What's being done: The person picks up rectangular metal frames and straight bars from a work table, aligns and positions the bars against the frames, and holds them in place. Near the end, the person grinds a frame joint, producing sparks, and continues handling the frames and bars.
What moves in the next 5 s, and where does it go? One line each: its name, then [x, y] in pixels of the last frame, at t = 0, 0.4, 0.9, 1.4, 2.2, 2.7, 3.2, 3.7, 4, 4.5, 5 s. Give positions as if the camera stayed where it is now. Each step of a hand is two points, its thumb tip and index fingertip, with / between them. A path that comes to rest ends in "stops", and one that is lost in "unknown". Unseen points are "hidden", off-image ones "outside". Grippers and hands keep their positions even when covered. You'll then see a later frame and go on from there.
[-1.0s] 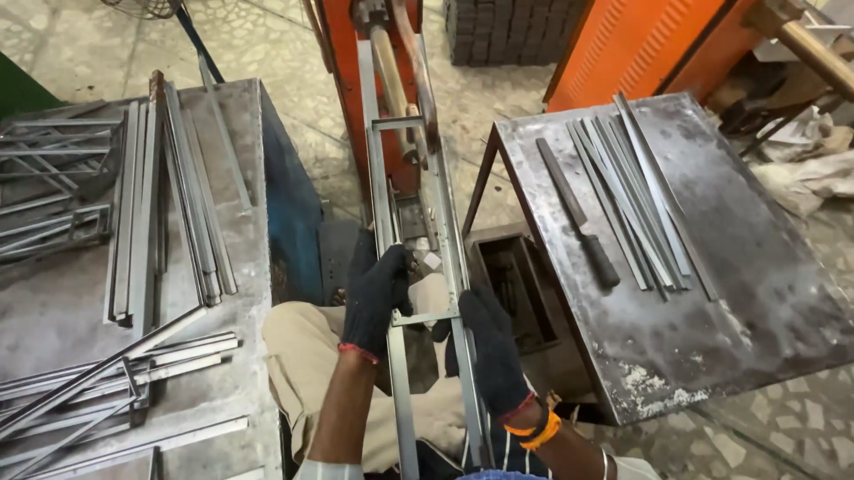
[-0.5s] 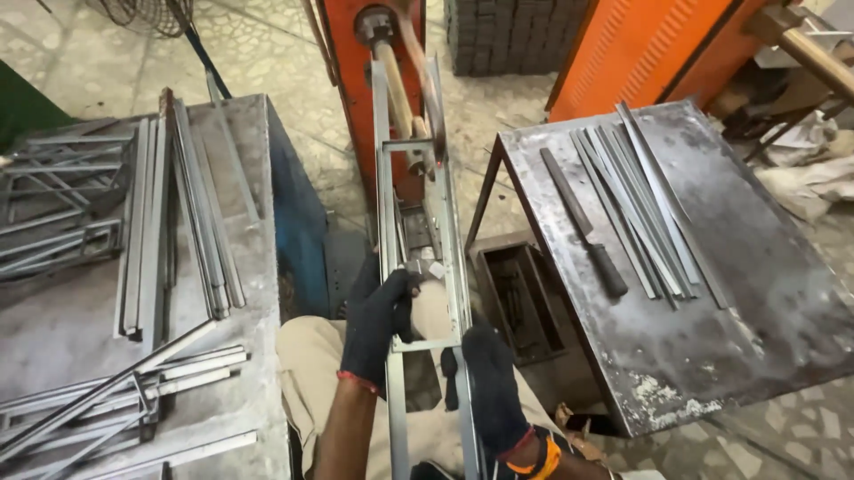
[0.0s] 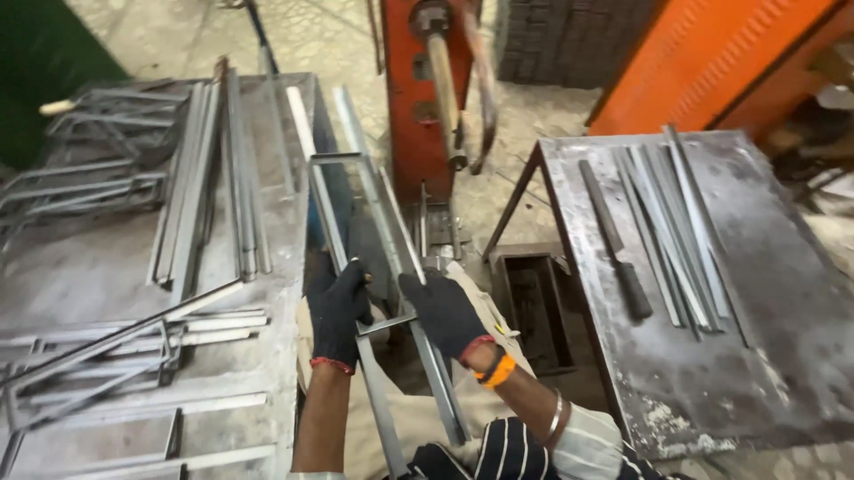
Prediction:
ladder-shaped metal frame: [363, 243] [200, 353] outside outside stops
flat steel guide plate: [406, 237] [326, 356] [310, 311] [388, 264] [400, 300] [356, 263] [371, 189] [327, 260] [304, 280] [330, 286] [336, 267]
straight metal angle bar: [256, 187] [256, 187] [256, 187] [236, 166] [281, 298] [320, 225] [357, 199] [330, 284] [310, 298] [333, 309] [340, 293]
rectangular metal frame with long rail: [99, 363] [99, 363] [99, 363] [99, 363] [99, 363] [99, 363] [99, 363] [99, 363] [99, 363] [86, 372] [115, 306]
left hand: [354, 263]/[349, 249] [201, 345]/[184, 354] outside [270, 271]/[263, 260] [279, 324]/[296, 320] [330, 263]/[344, 263] [380, 302]/[380, 288] [302, 241]/[320, 240] [271, 258]/[296, 260] [138, 341]/[140, 331] [95, 284]/[91, 278]
right hand: [412, 287]/[405, 281] [346, 367]/[378, 374] [333, 320]/[320, 334] [389, 282]/[384, 266] [400, 317]/[394, 302] [360, 292]/[372, 279] [366, 223]/[377, 203] [347, 293]/[344, 275] [348, 302]/[326, 345] [367, 303]/[352, 340] [368, 302]/[353, 337]

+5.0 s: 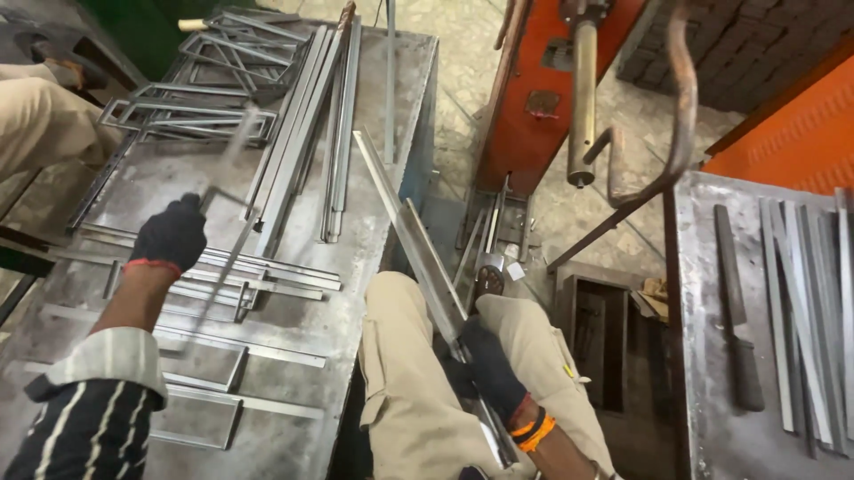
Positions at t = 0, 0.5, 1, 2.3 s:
flat steel guide plate: [435, 267] [443, 274] [509, 264] [640, 288]
straight metal angle bar: [434, 296] [444, 307] [508, 298] [628, 301]
rectangular metal frame with long rail: [213, 247] [388, 243] [479, 278] [663, 264]
left hand: [199, 219]/[196, 212] [353, 180]/[354, 164] [428, 188]/[433, 180] [579, 251]/[563, 193]
right hand: [460, 313]/[437, 346] [472, 340]/[438, 370] [525, 337]/[506, 351] [637, 364]/[602, 392]

